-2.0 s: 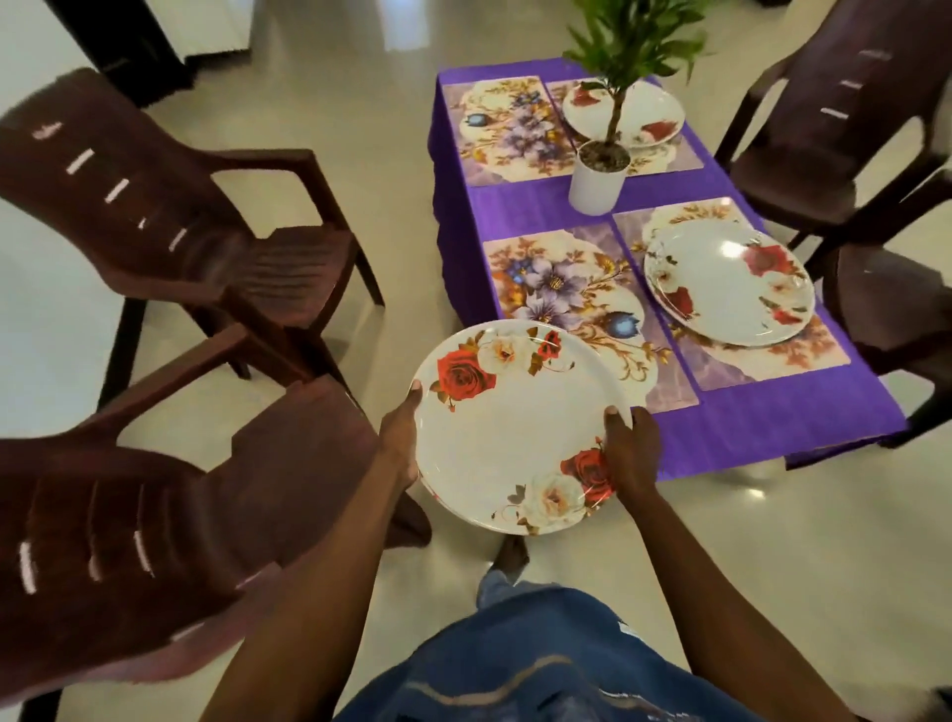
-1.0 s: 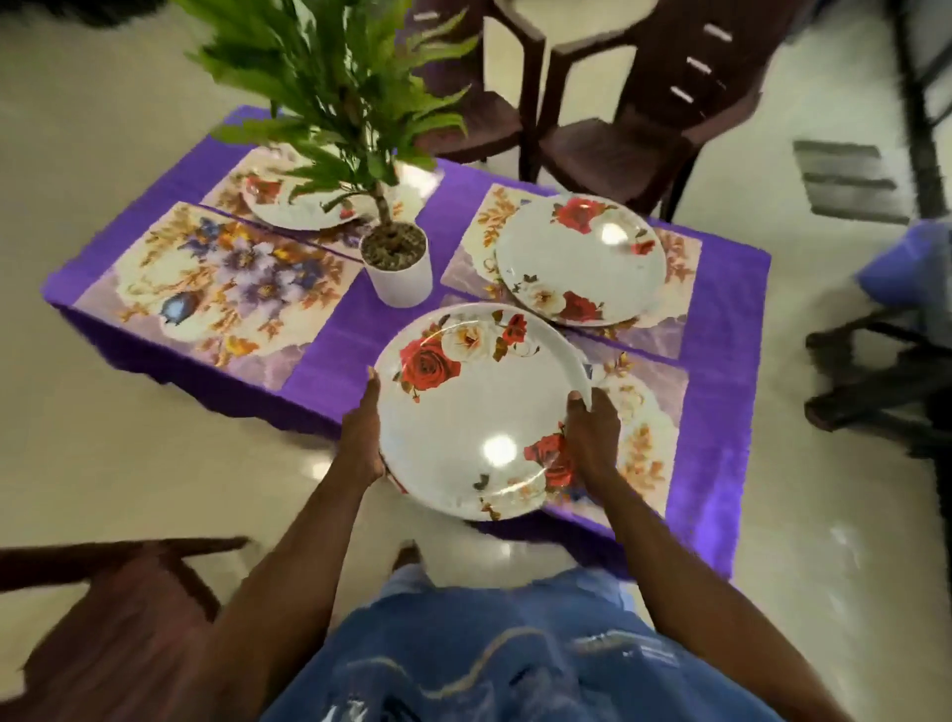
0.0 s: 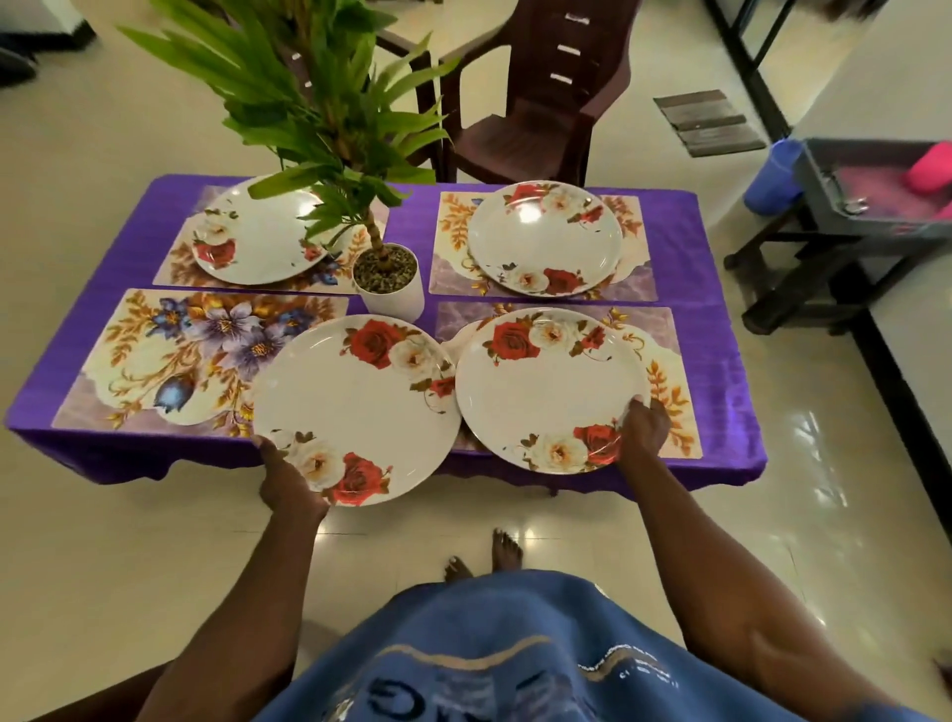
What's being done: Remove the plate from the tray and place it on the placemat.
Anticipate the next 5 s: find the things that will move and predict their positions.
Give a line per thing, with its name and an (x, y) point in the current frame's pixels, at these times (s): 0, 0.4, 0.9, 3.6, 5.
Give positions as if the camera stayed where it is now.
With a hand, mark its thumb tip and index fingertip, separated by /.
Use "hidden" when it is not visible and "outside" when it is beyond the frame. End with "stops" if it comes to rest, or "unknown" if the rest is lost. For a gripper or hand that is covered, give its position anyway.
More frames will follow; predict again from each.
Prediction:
white plate with rose pattern: (552, 390) (553, 384) (549, 384) (540, 372) (540, 372)
white plate with rose pattern: (357, 409) (358, 403) (387, 406) (331, 432) (200, 368)
left hand: (270, 434)/(286, 449) (272, 432)/(288, 444) (298, 424)/(298, 442) (224, 448)/(260, 457) (115, 359)/(120, 362)
right hand: (638, 398)/(640, 396) (639, 395)/(644, 404) (622, 395)/(654, 395) (405, 366)/(400, 379) (281, 343)/(298, 348)

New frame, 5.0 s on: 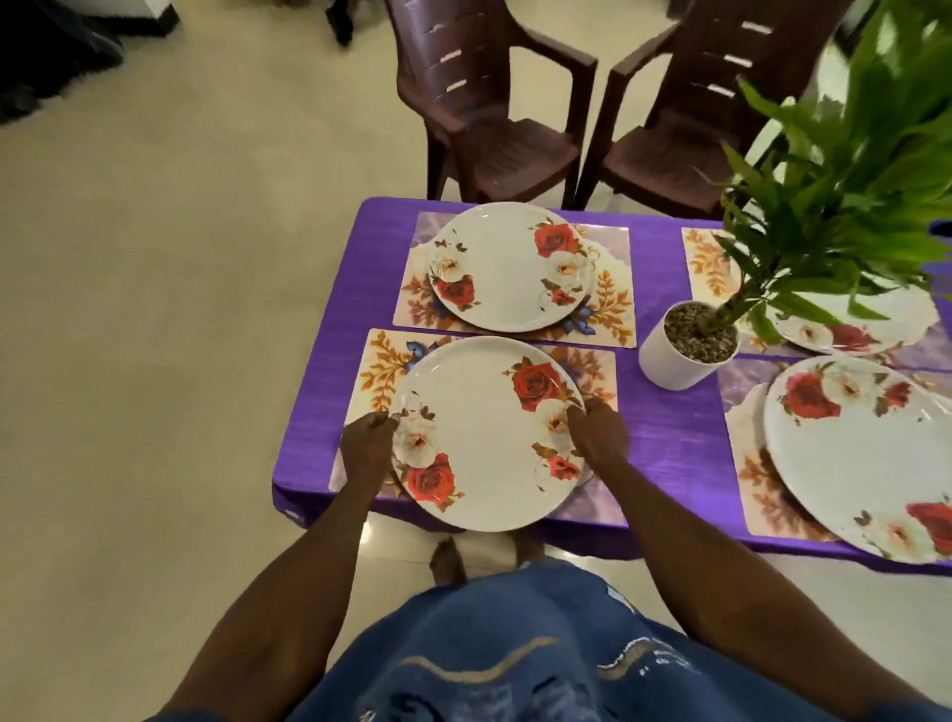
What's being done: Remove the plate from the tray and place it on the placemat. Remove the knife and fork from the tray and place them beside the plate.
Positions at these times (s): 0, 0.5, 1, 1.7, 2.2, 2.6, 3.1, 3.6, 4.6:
white plate with rose pattern: (488, 432) (494, 432) (493, 430) (493, 426) (493, 422) (492, 424) (490, 424) (502, 416) (502, 416)
left hand: (395, 418)/(398, 421) (396, 416)/(395, 420) (397, 416)/(395, 424) (394, 411)/(392, 420) (395, 409)/(393, 421) (396, 412)/(392, 427) (395, 410)/(392, 430) (341, 445)/(346, 457) (111, 435)/(113, 447)
right hand: (575, 407)/(577, 409) (576, 418)/(582, 415) (577, 423)/(589, 412) (573, 411)/(587, 392) (571, 416)/(589, 388) (572, 418)/(592, 388) (577, 420)/(589, 403) (440, 430)/(444, 410) (159, 421)/(168, 417)

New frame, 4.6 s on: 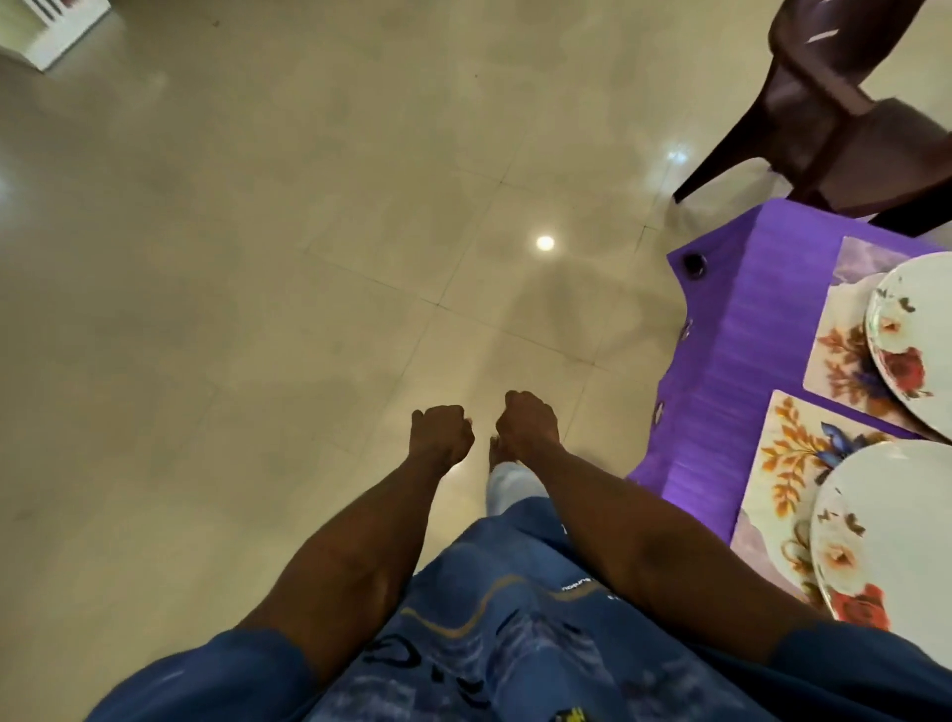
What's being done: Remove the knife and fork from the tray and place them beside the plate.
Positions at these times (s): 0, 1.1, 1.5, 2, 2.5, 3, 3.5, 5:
left hand: (464, 417)/(454, 424) (679, 103)/(672, 109) (759, 103)/(752, 112) (944, 140)/(941, 141) outside outside outside outside
right hand: (510, 417)/(510, 410) (706, 137)/(707, 146) (764, 130)/(765, 140) outside outside outside outside outside

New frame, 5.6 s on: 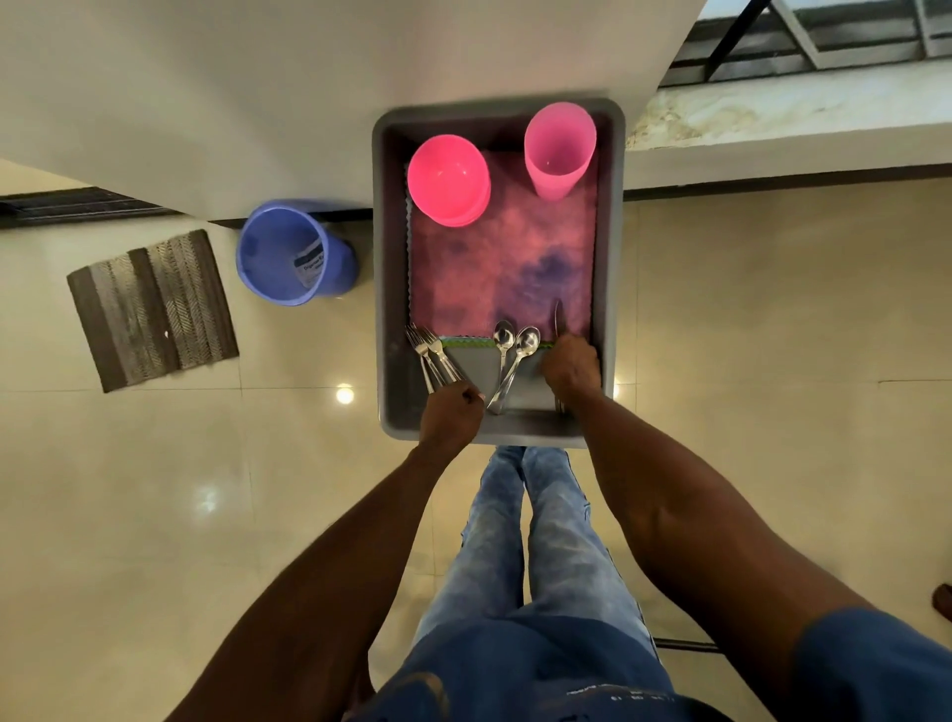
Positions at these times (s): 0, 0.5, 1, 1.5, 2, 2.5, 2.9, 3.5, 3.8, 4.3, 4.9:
steel table knife: (559, 354) (556, 407) (556, 574) outside outside outside outside outside outside outside outside
left hand: (476, 397)/(478, 404) (521, 379)/(527, 389) (599, 565)/(603, 574) outside outside outside outside outside outside outside outside
right hand: (562, 356)/(559, 361) (556, 392)/(559, 414) (576, 571)/(561, 569) outside outside outside outside outside outside outside outside

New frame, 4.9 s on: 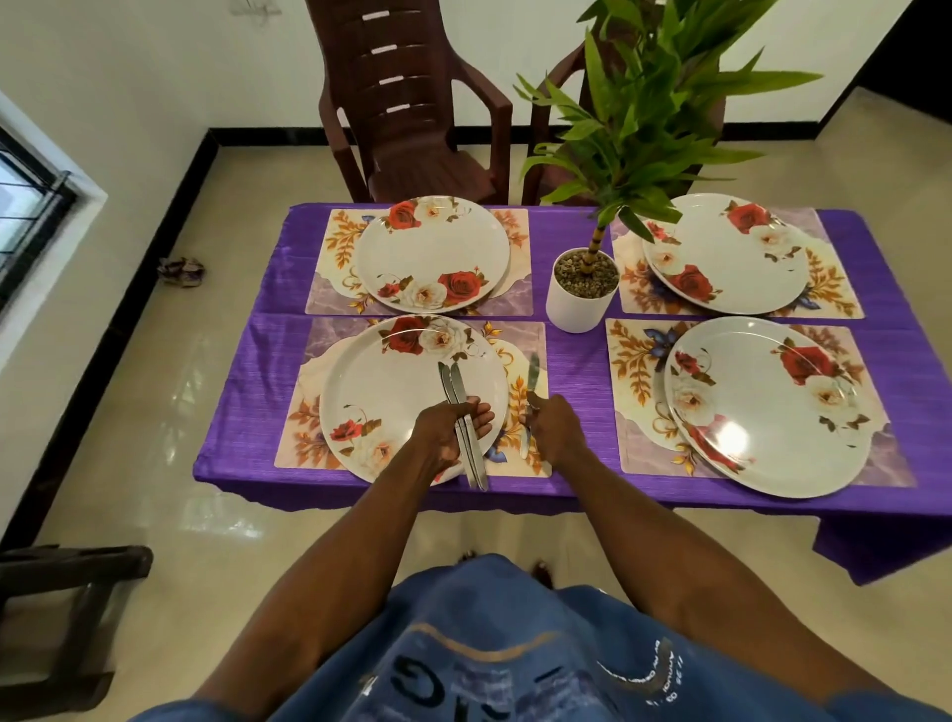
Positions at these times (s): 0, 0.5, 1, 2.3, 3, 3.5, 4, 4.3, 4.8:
steel table knife: hidden hidden hidden (890, 396) (859, 395) (863, 402) (857, 402) (862, 402) (863, 408)
steel table knife: (463, 424) (465, 425) (522, 421) (803, 396) (787, 391) (784, 413) (778, 411) (778, 414) (797, 399)
left hand: (476, 406)/(485, 407) (478, 406)/(488, 406) (529, 410)/(536, 404) (802, 392)/(821, 389) (787, 386)/(804, 385) (780, 404)/(801, 401) (774, 396)/(794, 396) (778, 396)/(794, 395) (805, 375)/(814, 376)
right hand: (523, 410)/(531, 400) (524, 408)/(530, 400) (564, 406)/(558, 421) (895, 411)/(882, 402) (888, 408)/(883, 406) (872, 406)/(874, 407) (862, 406)/(868, 395) (870, 409)/(864, 391) (870, 406)/(866, 390)

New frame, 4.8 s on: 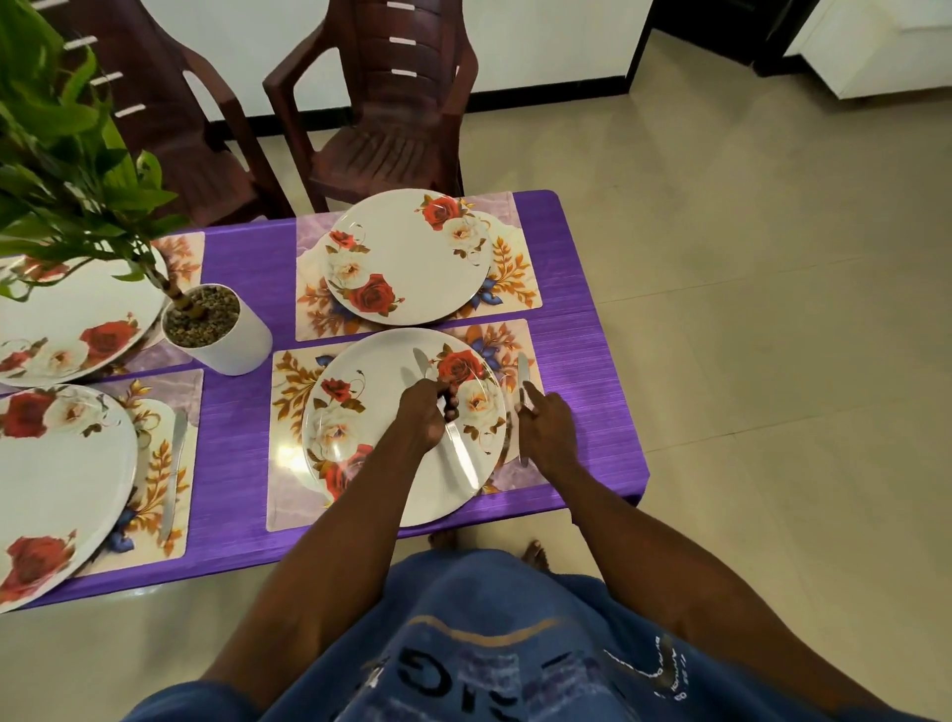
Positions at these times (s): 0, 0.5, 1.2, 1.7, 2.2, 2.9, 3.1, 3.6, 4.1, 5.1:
steel table knife: hidden hidden hidden hidden (574, 170) (505, 109) (458, 115) (360, 173) (302, 251) (310, 265)
steel table knife: (445, 414) (511, 402) (517, 410) (615, 280) (573, 176) (500, 142) (457, 145) (422, 214) (395, 245) (395, 235)
left hand: (454, 386)/(456, 387) (528, 371)/(531, 377) (531, 418)/(519, 423) (602, 260)/(614, 255) (563, 172)/(575, 153) (485, 138)/(483, 127) (442, 142)/(443, 133) (409, 216)/(404, 214) (386, 252)/(382, 256) (387, 245)/(383, 242)
right hand: (522, 405)/(527, 386) (579, 411)/(572, 397) (622, 394)/(601, 390) (631, 260)/(631, 275) (583, 175)/(594, 177) (502, 106)/(502, 114) (460, 117)/(461, 120) (376, 171)/(381, 173) (304, 235)/(309, 246) (309, 255)/(302, 271)

